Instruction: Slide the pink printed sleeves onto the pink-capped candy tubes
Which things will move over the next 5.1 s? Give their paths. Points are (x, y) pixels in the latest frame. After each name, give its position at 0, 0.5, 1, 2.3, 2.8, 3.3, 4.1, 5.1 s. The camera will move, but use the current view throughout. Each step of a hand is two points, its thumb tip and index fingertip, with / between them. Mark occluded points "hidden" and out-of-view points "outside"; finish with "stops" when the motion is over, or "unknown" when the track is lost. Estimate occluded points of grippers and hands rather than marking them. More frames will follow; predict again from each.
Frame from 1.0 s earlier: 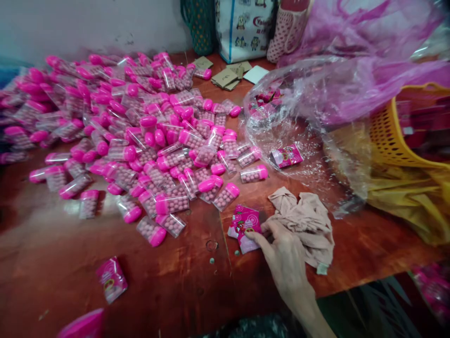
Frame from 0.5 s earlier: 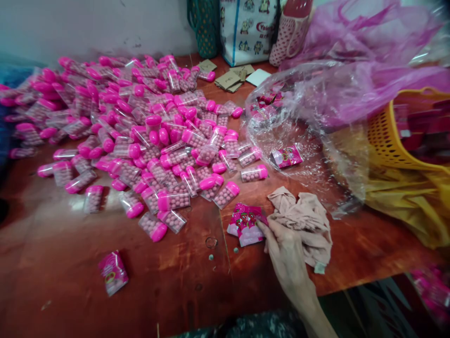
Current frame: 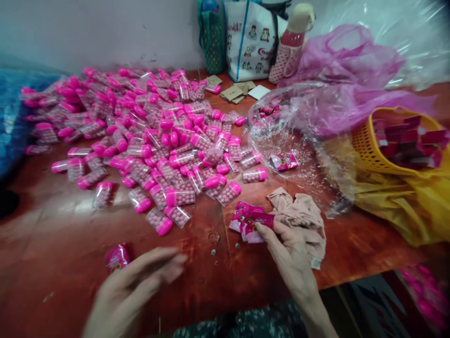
pink printed sleeve: (257, 226) (235, 234) (218, 238) (200, 244) (195, 241) (200, 237) (202, 234) (198, 228)
right hand: (260, 225)/(258, 237) (233, 244)/(239, 256) (223, 242)/(226, 254) (214, 245)/(215, 261) (205, 248)/(203, 235) (207, 240)/(212, 251) (214, 231)/(212, 224) (208, 235)/(206, 245)

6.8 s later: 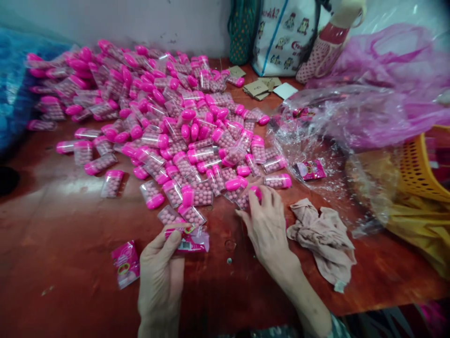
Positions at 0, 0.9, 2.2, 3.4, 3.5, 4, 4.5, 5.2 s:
pink printed sleeve: (188, 239) (164, 250) (178, 246) (179, 234) (178, 234) (185, 225) (191, 223) (195, 220)
pink-capped candy tube: (247, 197) (216, 242) (215, 256) (212, 247) (211, 247) (212, 243) (213, 240) (210, 236)
left hand: (181, 229)/(178, 225) (154, 246)/(155, 240) (175, 236)/(174, 228) (191, 240)/(201, 229) (189, 242)/(200, 227) (197, 238)/(209, 226) (202, 235)/(210, 224) (213, 229)/(218, 227)
right hand: (242, 212)/(244, 196) (218, 250)/(217, 228) (216, 269)/(209, 244) (218, 259)/(209, 243) (217, 260)/(208, 245) (219, 258)/(213, 240) (221, 256)/(217, 237) (214, 248)/(207, 238)

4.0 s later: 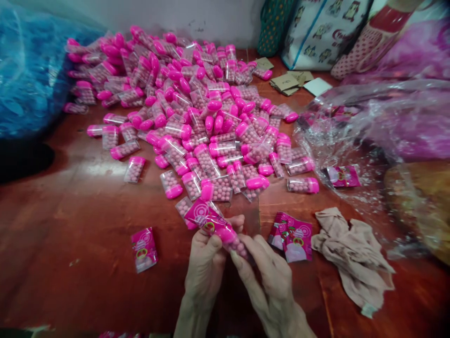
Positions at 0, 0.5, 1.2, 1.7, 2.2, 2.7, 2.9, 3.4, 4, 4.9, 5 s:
pink printed sleeve: (207, 219) (214, 218) (217, 215) (221, 212) (224, 211) (224, 207) (225, 208) (223, 212) (213, 220) (221, 230) (217, 231)
pink-capped candy tube: (233, 241) (235, 238) (230, 233) (233, 231) (234, 228) (232, 230) (234, 231) (231, 233) (227, 236) (237, 247) (233, 248)
left hand: (220, 234)/(231, 223) (226, 232)/(233, 221) (236, 227)/(242, 225) (225, 222)/(237, 218) (230, 226)/(234, 218) (224, 229)/(233, 223) (226, 229)/(234, 225) (224, 229)/(231, 238) (223, 224)/(232, 219) (224, 225)/(238, 218) (222, 226)/(238, 219)
right hand: (241, 259)/(239, 239) (243, 257)/(242, 237) (235, 247)/(228, 235) (237, 240)/(230, 234) (240, 238)/(232, 232) (239, 237)/(230, 231) (240, 236)/(234, 228) (230, 238)/(224, 253) (228, 248)/(223, 237) (231, 255)/(226, 245) (227, 259)/(225, 242)

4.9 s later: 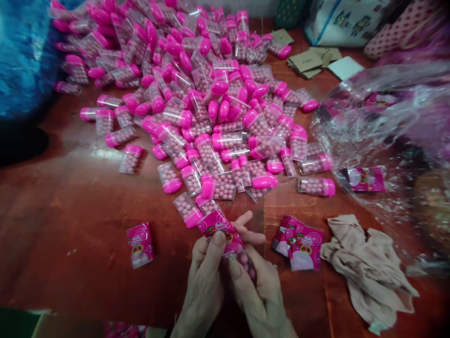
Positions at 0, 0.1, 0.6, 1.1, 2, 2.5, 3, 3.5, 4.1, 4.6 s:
pink printed sleeve: (221, 234) (216, 235) (216, 219) (234, 247) (240, 226) (253, 227) (256, 223) (270, 239) (246, 208) (259, 223)
pink-capped candy tube: (238, 254) (233, 255) (227, 247) (246, 289) (252, 261) (249, 263) (243, 251) (249, 262) (239, 233) (247, 246)
left hand: (224, 230)/(241, 222) (222, 231)/(240, 223) (209, 221)/(239, 226) (250, 261)/(269, 273) (243, 249)/(261, 242) (264, 270)/(261, 255) (252, 252)/(241, 232) (258, 265)/(243, 227) (243, 239)/(236, 219) (236, 249)/(242, 227)
right hand: (230, 264)/(226, 248) (226, 267)/(224, 245) (225, 268)/(223, 246) (235, 306)/(241, 259) (243, 280)/(233, 268) (260, 245)/(245, 256) (255, 249)/(243, 249) (247, 243)/(245, 259) (238, 265)/(244, 229) (244, 260)/(235, 246)

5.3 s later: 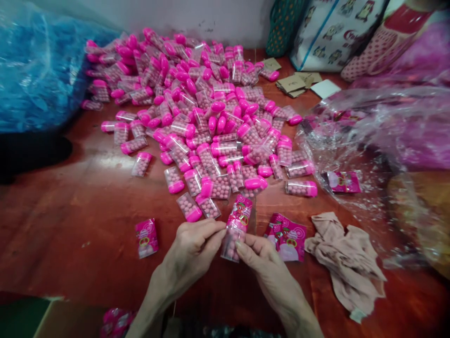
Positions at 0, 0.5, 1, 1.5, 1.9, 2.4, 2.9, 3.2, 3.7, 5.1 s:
pink printed sleeve: (240, 218) (241, 215) (231, 218) (232, 212) (238, 214) (256, 221) (253, 217) (230, 228) (227, 237) hidden
pink-capped candy tube: (233, 240) (235, 236) (233, 239) (232, 228) (234, 227) (248, 234) (247, 230) (234, 242) (231, 248) hidden
left hand: (224, 232)/(233, 232) (223, 227)/(227, 239) (222, 239)/(228, 246) (234, 243)/(236, 240) (233, 240)/(233, 239) (247, 247)/(244, 254) (230, 235)/(230, 222) (228, 221)/(237, 220) (225, 231)/(236, 237) (60, 323)/(58, 325)
right hand: (236, 242)/(226, 237) (237, 238)/(224, 246) (237, 240)/(228, 256) (242, 232)/(240, 233) (235, 235)/(230, 241) (234, 231)/(238, 237) (242, 227)/(238, 224) (226, 263)/(225, 251) (226, 259)/(218, 269) unknown

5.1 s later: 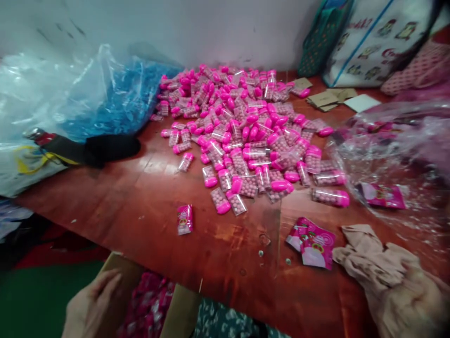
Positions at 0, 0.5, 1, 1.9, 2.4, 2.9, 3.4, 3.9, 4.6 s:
pink printed sleeve: (185, 220) (180, 212) (174, 227) stops
pink printed sleeve: (318, 248) (318, 248) (318, 248) (282, 235) (281, 229) (282, 227) (279, 224) (275, 227) (259, 226)
pink printed sleeve: (299, 235) (299, 235) (299, 235) (273, 225) (293, 248) (282, 244) stops
left hand: (125, 266)/(122, 267) (191, 220)/(190, 203) (240, 236)/(242, 221) (273, 235)/(270, 219) (291, 238)/(291, 224) (284, 222)/(281, 221) (282, 223)/(275, 224) (270, 215)/(262, 213) (259, 210)/(258, 211)

